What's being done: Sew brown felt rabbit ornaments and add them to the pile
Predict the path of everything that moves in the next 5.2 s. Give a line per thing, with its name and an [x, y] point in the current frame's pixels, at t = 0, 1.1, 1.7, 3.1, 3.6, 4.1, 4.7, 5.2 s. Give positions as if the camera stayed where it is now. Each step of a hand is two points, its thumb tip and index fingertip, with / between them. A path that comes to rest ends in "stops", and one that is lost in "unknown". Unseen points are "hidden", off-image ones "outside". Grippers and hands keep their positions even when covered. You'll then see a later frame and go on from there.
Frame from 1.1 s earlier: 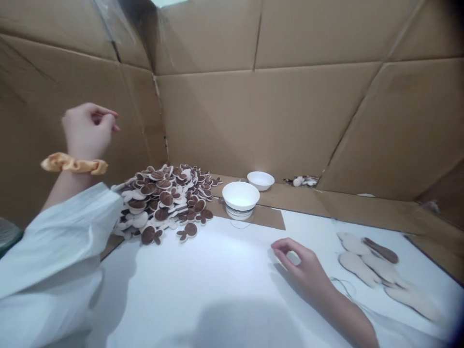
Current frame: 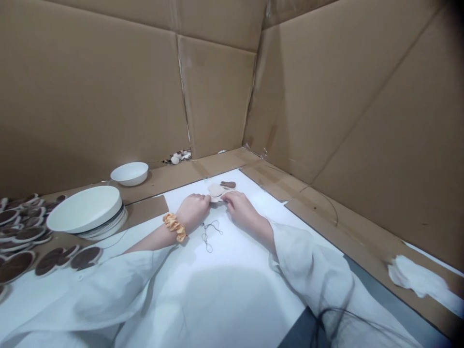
brown felt rabbit with cream backing: [217, 193] [140, 264] [144, 263] [133, 272] [137, 271] [132, 274] [140, 264] [134, 265]
left hand: [208, 206]/[211, 207] [106, 265]/[110, 252] [23, 297]/[52, 270] unknown
right hand: [230, 203]/[221, 202] [145, 260]/[140, 262] [148, 258]/[145, 256] [143, 276]/[138, 279] [145, 274]/[137, 279] [145, 270]/[135, 277] [147, 255]/[136, 264] [145, 259]/[133, 269]

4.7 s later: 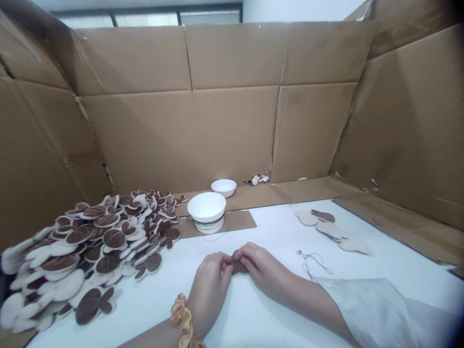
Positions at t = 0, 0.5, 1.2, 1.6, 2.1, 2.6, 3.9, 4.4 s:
right hand: [246, 259]/[236, 263] [245, 261]/[235, 267] [238, 263]/[235, 272] [240, 264]/[237, 273] [244, 260]/[242, 273] [246, 259]/[241, 271] [253, 255]/[252, 269] [247, 264]/[248, 261]

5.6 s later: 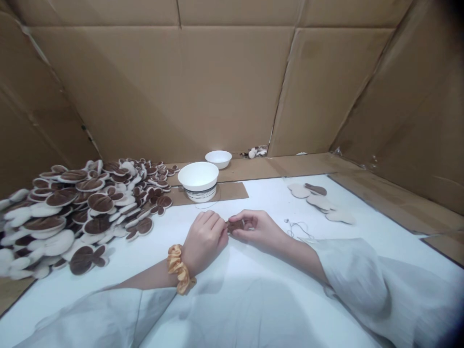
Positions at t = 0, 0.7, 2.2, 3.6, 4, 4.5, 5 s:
left hand: [223, 226]/[224, 234] [222, 224]/[226, 221] [228, 229]/[230, 238] [227, 225]/[228, 230] [227, 225]/[229, 230] [228, 226]/[228, 230] [215, 213]/[218, 213]
right hand: [233, 233]/[229, 224] [237, 229]/[230, 225] [246, 225]/[244, 234] [234, 226]/[233, 232] [235, 225]/[234, 231] [235, 228]/[233, 231] [239, 225]/[235, 232]

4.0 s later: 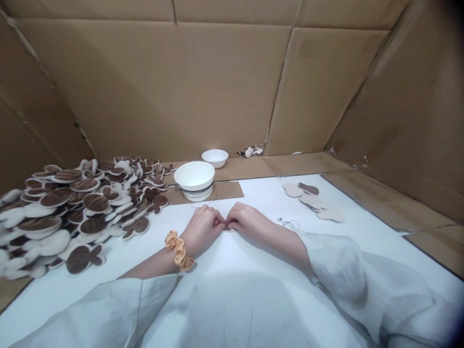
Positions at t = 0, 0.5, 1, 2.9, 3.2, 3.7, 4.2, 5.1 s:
brown felt rabbit with cream backing: [227, 225] [227, 226] [226, 226] [264, 196] [262, 199] [284, 179] [272, 191] [275, 188]
tangle of dark thread: [288, 223] [288, 223] [288, 223] [254, 237] [241, 226] [236, 224] [240, 227] hidden
left hand: [222, 224]/[224, 228] [223, 225]/[224, 229] [210, 212]/[214, 212] [245, 231]/[246, 237] [234, 218]/[234, 227] [231, 210]/[231, 223] [244, 210]/[243, 201] [251, 219]/[257, 225]
right hand: [230, 224]/[229, 230] [230, 226]/[228, 229] [234, 223]/[230, 231] [265, 200]/[273, 205] [264, 202]/[270, 205] [282, 184]/[284, 185] [271, 195]/[272, 196] [276, 189]/[276, 194]

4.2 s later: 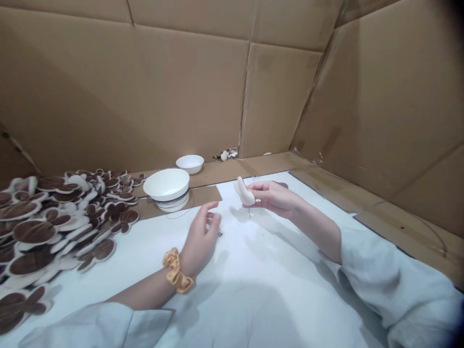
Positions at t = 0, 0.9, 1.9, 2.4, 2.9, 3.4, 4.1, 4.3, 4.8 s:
brown felt rabbit with cream backing: [246, 192] [247, 189] [187, 215] [190, 216] [189, 218] [188, 221] [190, 226] [192, 225] [191, 229]
tangle of dark thread: [220, 233] hidden [237, 209] stops
sewing needle with thread: hidden hidden [171, 215] [178, 224] [181, 227] [184, 230] [181, 231] [182, 228] [181, 233]
left hand: [222, 214]/[221, 205] [231, 223]/[236, 228] [173, 220]/[175, 222] [178, 225]/[181, 229] [183, 227]/[185, 231] [187, 231]/[189, 236] [182, 232]/[187, 234] [182, 231]/[187, 233] [181, 233]/[184, 234]
right hand: [245, 196]/[247, 197] [247, 191]/[249, 195] [193, 215]/[192, 220] [194, 216]/[193, 220] [193, 219]/[194, 222] [194, 219]/[194, 224] [193, 226]/[192, 227] [195, 227]/[194, 229] [195, 230]/[195, 233]

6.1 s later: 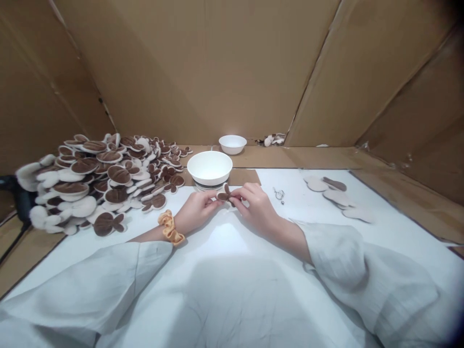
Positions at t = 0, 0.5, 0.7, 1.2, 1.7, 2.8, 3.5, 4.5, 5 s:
brown felt rabbit with cream backing: [227, 197] [222, 207] [222, 211] [229, 196] [223, 210] [228, 203] [224, 216] [228, 208] [225, 207]
large white bowl: [210, 168] [209, 172] [208, 172] [203, 174] [204, 174] [200, 173] stops
sewing needle with thread: [220, 200] [224, 197] [221, 195] [219, 200] hidden [226, 209] [220, 211] [223, 204] [221, 193]
left hand: [220, 203]/[224, 206] [217, 198]/[222, 203] [217, 197]/[219, 202] [218, 204]/[222, 208] [218, 205]/[221, 210] [215, 214]/[224, 212] [222, 212]/[219, 214] [221, 207]/[225, 209] [222, 196]/[223, 202]
right hand: [233, 198]/[232, 202] [229, 209]/[228, 211] [230, 214]/[227, 216] [236, 197]/[235, 199] [232, 206]/[231, 211] [233, 203]/[233, 209] [232, 220]/[228, 222] [232, 208]/[233, 213] [233, 211]/[232, 212]

